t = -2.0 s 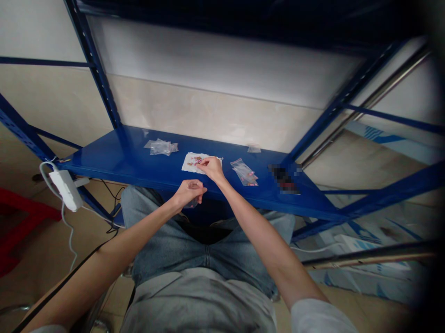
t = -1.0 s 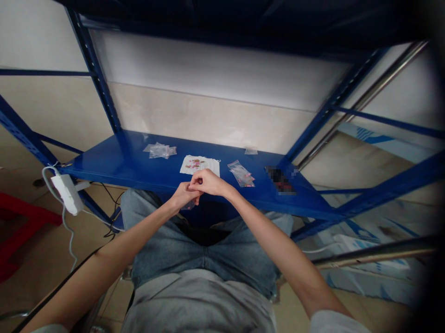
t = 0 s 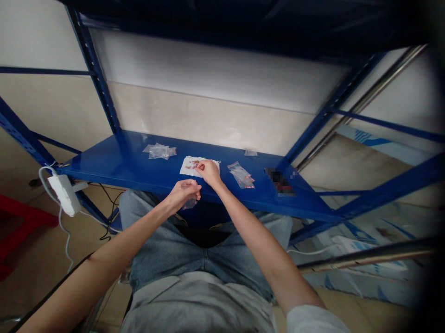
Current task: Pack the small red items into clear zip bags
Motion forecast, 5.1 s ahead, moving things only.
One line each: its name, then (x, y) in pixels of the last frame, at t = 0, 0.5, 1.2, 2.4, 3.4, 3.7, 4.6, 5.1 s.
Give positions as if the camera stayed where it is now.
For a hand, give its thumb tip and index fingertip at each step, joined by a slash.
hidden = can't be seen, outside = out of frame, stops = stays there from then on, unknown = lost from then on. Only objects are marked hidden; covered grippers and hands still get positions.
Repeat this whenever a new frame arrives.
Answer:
clear zip bag: (189, 203) (188, 203) (188, 205) (189, 206) (196, 210) (198, 217) (217, 199) (216, 210)
small red item: hidden (197, 167) (189, 187) hidden hidden hidden hidden hidden
left hand: (202, 187)/(196, 188) (204, 189)/(198, 190) (205, 192)/(201, 194) (207, 194)/(201, 196) (214, 205)/(213, 202) (215, 214)/(216, 214) (220, 217)/(227, 218) (212, 192)/(208, 199)
right hand: (196, 168)/(196, 171) (197, 166)/(195, 168) (190, 187)/(190, 189) (197, 167)/(196, 167) (205, 198)/(204, 199) (206, 203)/(204, 207) (225, 189)/(224, 184) (222, 193)/(218, 186)

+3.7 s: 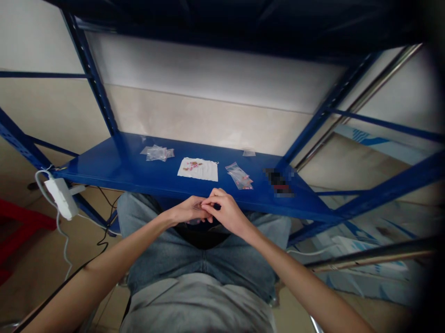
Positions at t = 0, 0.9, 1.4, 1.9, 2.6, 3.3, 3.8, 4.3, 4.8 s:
clear zip bag: (195, 219) (215, 201) (215, 212) (217, 206) (218, 215) (217, 221) (217, 219) (216, 222) (220, 208)
left hand: (213, 216)/(213, 216) (217, 219)/(225, 219) (209, 194)/(205, 200) (206, 190)/(204, 198) (211, 198)/(209, 204) (215, 204)/(211, 209) (214, 203)/(211, 208) (213, 202)/(210, 206) (212, 197)/(209, 203)
right hand: (203, 204)/(202, 208) (222, 190)/(221, 185) (219, 194)/(216, 187) (224, 191)/(221, 200) (218, 198)/(215, 207) (214, 204)/(215, 213) (216, 201)/(217, 207) (216, 203)/(215, 208) (219, 195)/(220, 200)

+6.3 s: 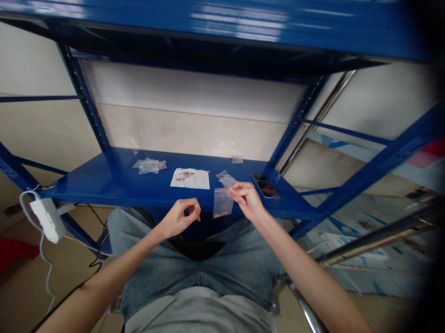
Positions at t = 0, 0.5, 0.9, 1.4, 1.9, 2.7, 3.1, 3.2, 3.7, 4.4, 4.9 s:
clear zip bag: (223, 203) (226, 177) stops
clear zip bag: hidden hidden hidden (150, 166) (195, 211) (202, 217) (201, 212) (199, 212) hidden hidden hidden
left hand: (203, 209)/(200, 216) (205, 212)/(202, 218) (209, 215)/(198, 225) (209, 218)/(197, 226) (192, 190)/(205, 210) (205, 216)/(210, 210) (201, 213)/(209, 204) (200, 211)/(208, 203) (199, 218)/(208, 210) (201, 227)/(204, 226) (202, 228)/(205, 225)
right hand: (228, 188)/(233, 192) (225, 172)/(227, 170) (181, 169)/(177, 162) (158, 166)/(152, 162) (197, 191)/(196, 186) (206, 213)/(198, 214) (207, 214)/(195, 211) (205, 213)/(192, 211) (200, 230)/(191, 226) (197, 236)/(195, 236) (199, 235)/(196, 235)

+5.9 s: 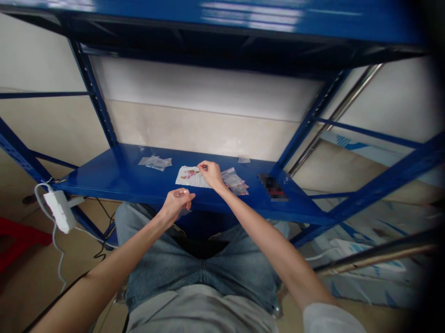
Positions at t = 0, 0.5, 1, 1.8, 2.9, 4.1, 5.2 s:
right hand: (200, 166)/(197, 168) (196, 172)/(196, 174) (195, 173)/(194, 174) (193, 171)/(192, 172) (191, 170)/(190, 172) (187, 176)/(185, 177) (189, 170)/(189, 171)

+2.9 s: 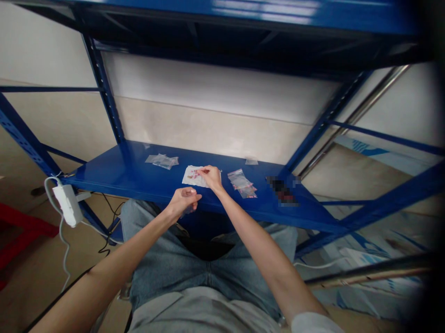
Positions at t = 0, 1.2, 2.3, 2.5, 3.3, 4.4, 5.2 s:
small red item: hidden hidden (198, 169) (194, 176) (191, 191) hidden hidden
right hand: (198, 170)/(198, 171) (194, 176)/(192, 176) (197, 169)/(197, 171) (194, 176)/(195, 177) (191, 190)/(191, 193) (195, 174)/(193, 175) (196, 175)/(195, 177)

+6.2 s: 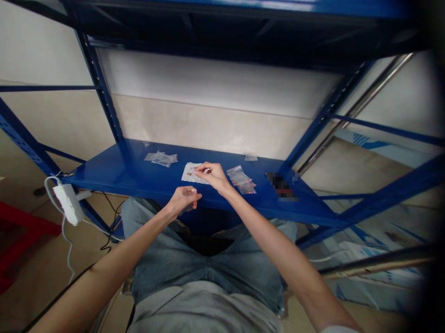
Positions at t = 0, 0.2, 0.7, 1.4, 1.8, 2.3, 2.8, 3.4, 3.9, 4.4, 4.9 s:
clear zip bag: (189, 204) (189, 205) (190, 204) (190, 205) (191, 205) (191, 205) (199, 212) (205, 222) (219, 200) (219, 207) (219, 215)
small red item: (195, 171) (189, 188) hidden hidden hidden hidden hidden hidden hidden hidden hidden
small red item: hidden hidden hidden hidden hidden (206, 170) (197, 186) hidden hidden hidden hidden
left hand: (204, 195)/(196, 197) (203, 195)/(197, 200) (204, 195)/(196, 196) (204, 194)/(196, 195) (204, 195)/(196, 196) (204, 195)/(197, 197) (215, 204)/(207, 208) (221, 212)/(219, 213) (221, 216)/(224, 211) (224, 225)/(227, 223) (211, 196)/(211, 203)
right hand: (194, 172)/(195, 173) (188, 187)/(190, 189) (203, 164)/(200, 166) (205, 168)/(203, 170) (207, 168)/(205, 169) (207, 169)/(205, 170) (200, 186)/(199, 185) (213, 209)/(207, 212) (231, 199)/(231, 188) (230, 199)/(226, 199) (227, 202)/(222, 205)

